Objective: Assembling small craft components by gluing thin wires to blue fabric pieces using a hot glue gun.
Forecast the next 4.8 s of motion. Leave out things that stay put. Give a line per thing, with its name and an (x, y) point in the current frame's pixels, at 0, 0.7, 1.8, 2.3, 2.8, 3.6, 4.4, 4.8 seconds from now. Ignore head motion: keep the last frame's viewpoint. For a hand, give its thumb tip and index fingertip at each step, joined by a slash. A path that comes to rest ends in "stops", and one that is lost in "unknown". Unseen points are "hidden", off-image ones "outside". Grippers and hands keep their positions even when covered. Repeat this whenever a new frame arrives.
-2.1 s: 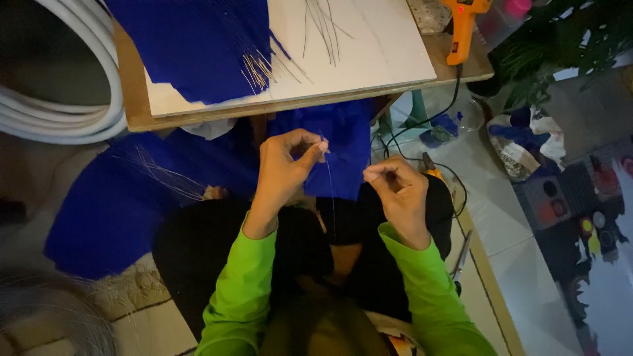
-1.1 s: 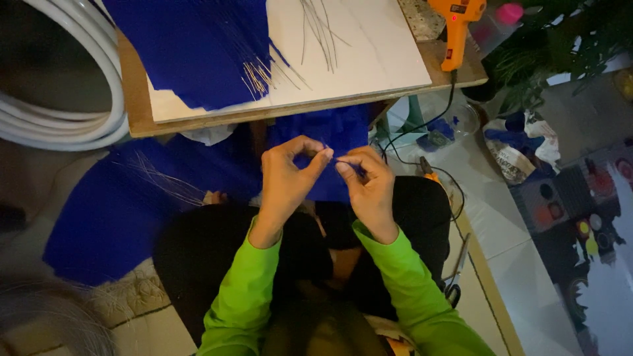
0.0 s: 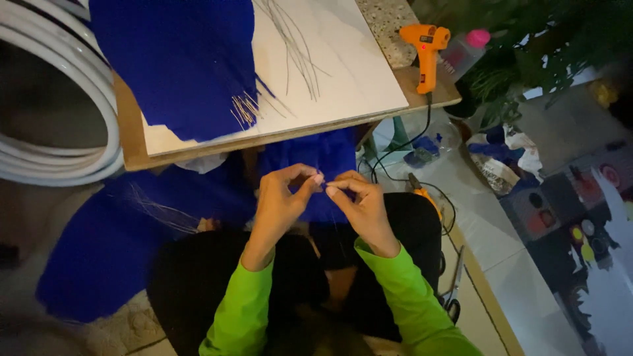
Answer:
orange hot glue gun: (426, 47) (429, 46) (370, 201) (363, 202) (367, 203) stops
thin wire wrapped with blue strip: (324, 186) (314, 179) (307, 172) (309, 175) stops
left hand: (321, 178)/(321, 179) (311, 175)/(310, 167) (301, 163)/(299, 164) stops
right hand: (326, 189)/(326, 189) (423, 67)/(450, 45) (356, 210)/(367, 230) (350, 208)/(361, 217) (360, 216)/(372, 217) (363, 216)/(380, 219) (363, 215)/(381, 225) (365, 217)/(383, 223)

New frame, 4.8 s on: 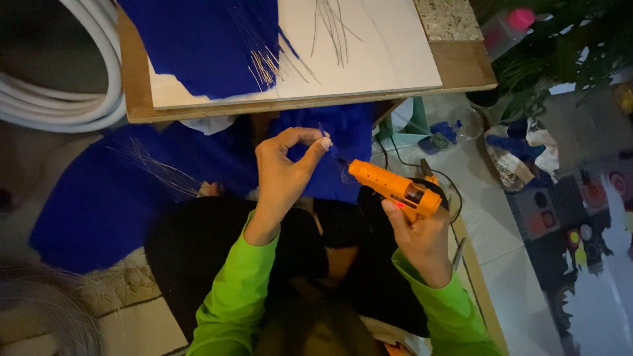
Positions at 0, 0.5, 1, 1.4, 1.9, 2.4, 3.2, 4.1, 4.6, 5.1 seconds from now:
orange hot glue gun: (400, 190) (399, 192) (521, 48) (470, 11) (469, 16) stops
thin wire wrapped with blue strip: (332, 151) (331, 151) (325, 152) (329, 155) (332, 160) (337, 163) (330, 165) (342, 165) (346, 166) (347, 165)
left hand: (327, 139)/(324, 140) (327, 139)/(325, 140) (319, 142)/(315, 140) (323, 145)/(321, 143) (328, 147)/(321, 146) (333, 155)/(325, 156) (331, 152)/(323, 155) (337, 154)/(328, 155) (345, 145)/(337, 149) (346, 159)/(340, 156)
right hand: (385, 201)/(403, 209) (385, 201)/(385, 217) (504, 58)/(500, 50) (459, 23)/(468, 27) (388, 121)/(389, 105) (339, 166)/(334, 163) (408, 161)/(397, 188) (348, 167)/(347, 165) (361, 167)/(355, 168) (364, 166)/(358, 166)

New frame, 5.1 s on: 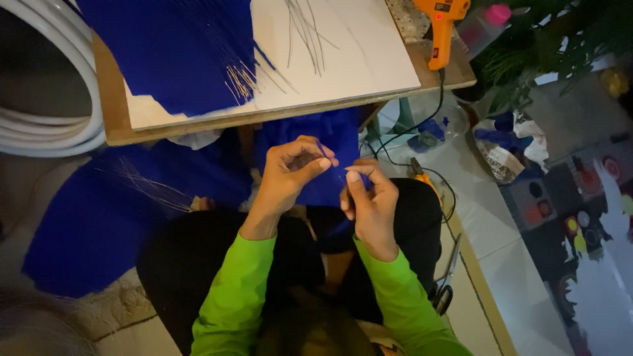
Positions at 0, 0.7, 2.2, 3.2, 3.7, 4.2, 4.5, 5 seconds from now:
left hand: (334, 164)/(328, 162) (335, 155)/(326, 160) (334, 162)/(335, 145) (337, 158)/(331, 153) (335, 158)/(340, 149) (335, 158)/(332, 162) (336, 159)/(331, 165) (333, 154)/(340, 155)

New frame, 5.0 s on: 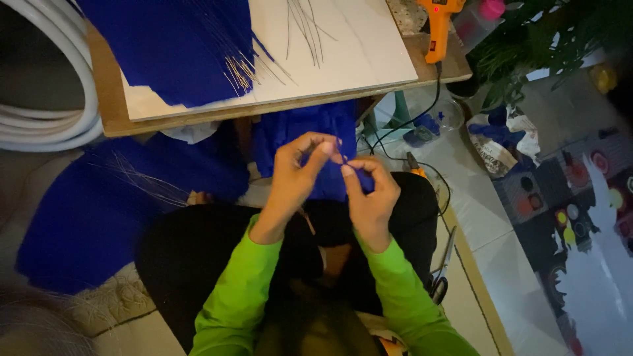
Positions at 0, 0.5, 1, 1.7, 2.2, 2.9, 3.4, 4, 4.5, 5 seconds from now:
orange hot glue gun: (439, 15) (439, 15) (439, 15) (439, 15) (439, 15) (439, 15) (439, 15) (439, 15) (439, 15) (445, 78)
thin wire wrapped with blue strip: (342, 159) (336, 160) (305, 148) (333, 161) (336, 161) (334, 166) (337, 157) (327, 159) (319, 151) (310, 146)
left hand: (332, 145)/(338, 147) (329, 155)/(327, 154) (304, 139)/(303, 142) (332, 154)/(330, 151) (337, 151)/(333, 150) (333, 153)/(336, 155) (337, 149)/(336, 148) (327, 156)/(323, 151) (315, 147)/(314, 143) (310, 140)/(304, 137)
right hand: (346, 164)/(352, 166) (344, 167)/(342, 162) (427, 197)/(434, 202) (328, 169)/(333, 156) (337, 166)/(339, 160) (340, 169)/(339, 167) (337, 167)/(339, 161) (329, 165)/(330, 167) (437, 42)/(473, 20) (435, 90)/(431, 88)

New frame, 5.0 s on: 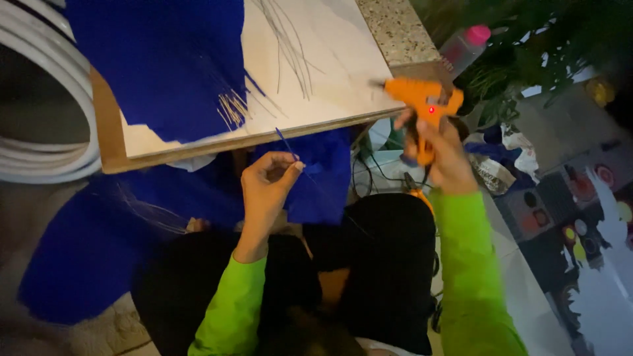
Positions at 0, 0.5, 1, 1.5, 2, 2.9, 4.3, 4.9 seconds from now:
orange hot glue gun: (426, 105) (374, 201) (367, 208) (368, 210) (370, 211) (371, 215) stops
thin wire wrapped with blue strip: (303, 171) (307, 173) (312, 178) stops
left hand: (302, 165)/(297, 162) (306, 167)/(301, 163) (308, 172)/(304, 168) stops
right hand: (419, 115)/(417, 112) (371, 215)/(373, 220) (363, 218)/(368, 217) (365, 221)/(379, 225) (366, 224)/(384, 228) stops

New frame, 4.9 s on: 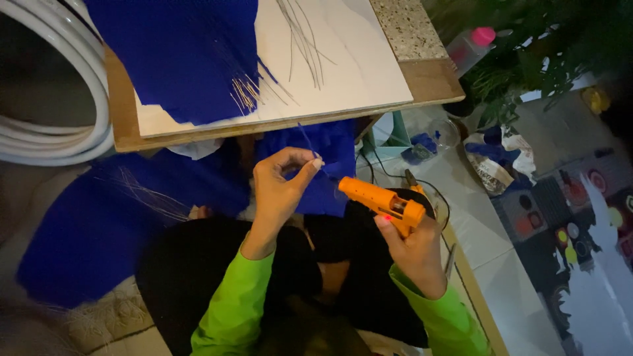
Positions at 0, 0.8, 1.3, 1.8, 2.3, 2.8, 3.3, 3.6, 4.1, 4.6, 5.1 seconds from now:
orange hot glue gun: (387, 204) (492, 73) (437, 30) (443, 30) stops
thin wire wrapped with blue strip: (321, 168) (315, 161) (324, 169) (320, 166) (327, 167) (334, 165) (337, 169) (336, 168) (341, 171) (337, 170) (343, 177)
left hand: (321, 163)/(317, 160) (316, 157)/(310, 157) (319, 165)/(318, 164) (320, 161)/(316, 160) (326, 162)/(326, 156) (328, 158)/(323, 159) (337, 162)/(335, 156) (334, 161)/(324, 159) (337, 164)/(338, 154) (341, 167)/(333, 162) (341, 169)/(346, 161)
right hand: (376, 214)/(392, 220) (476, 89)/(485, 82) (429, 45)/(435, 42) (368, 147)/(353, 133) (341, 175)/(339, 173) (347, 171)/(343, 173) (348, 175)/(347, 174) (345, 175)/(341, 178) (351, 178)/(349, 178) (346, 180)/(343, 176) (353, 187)/(347, 188)

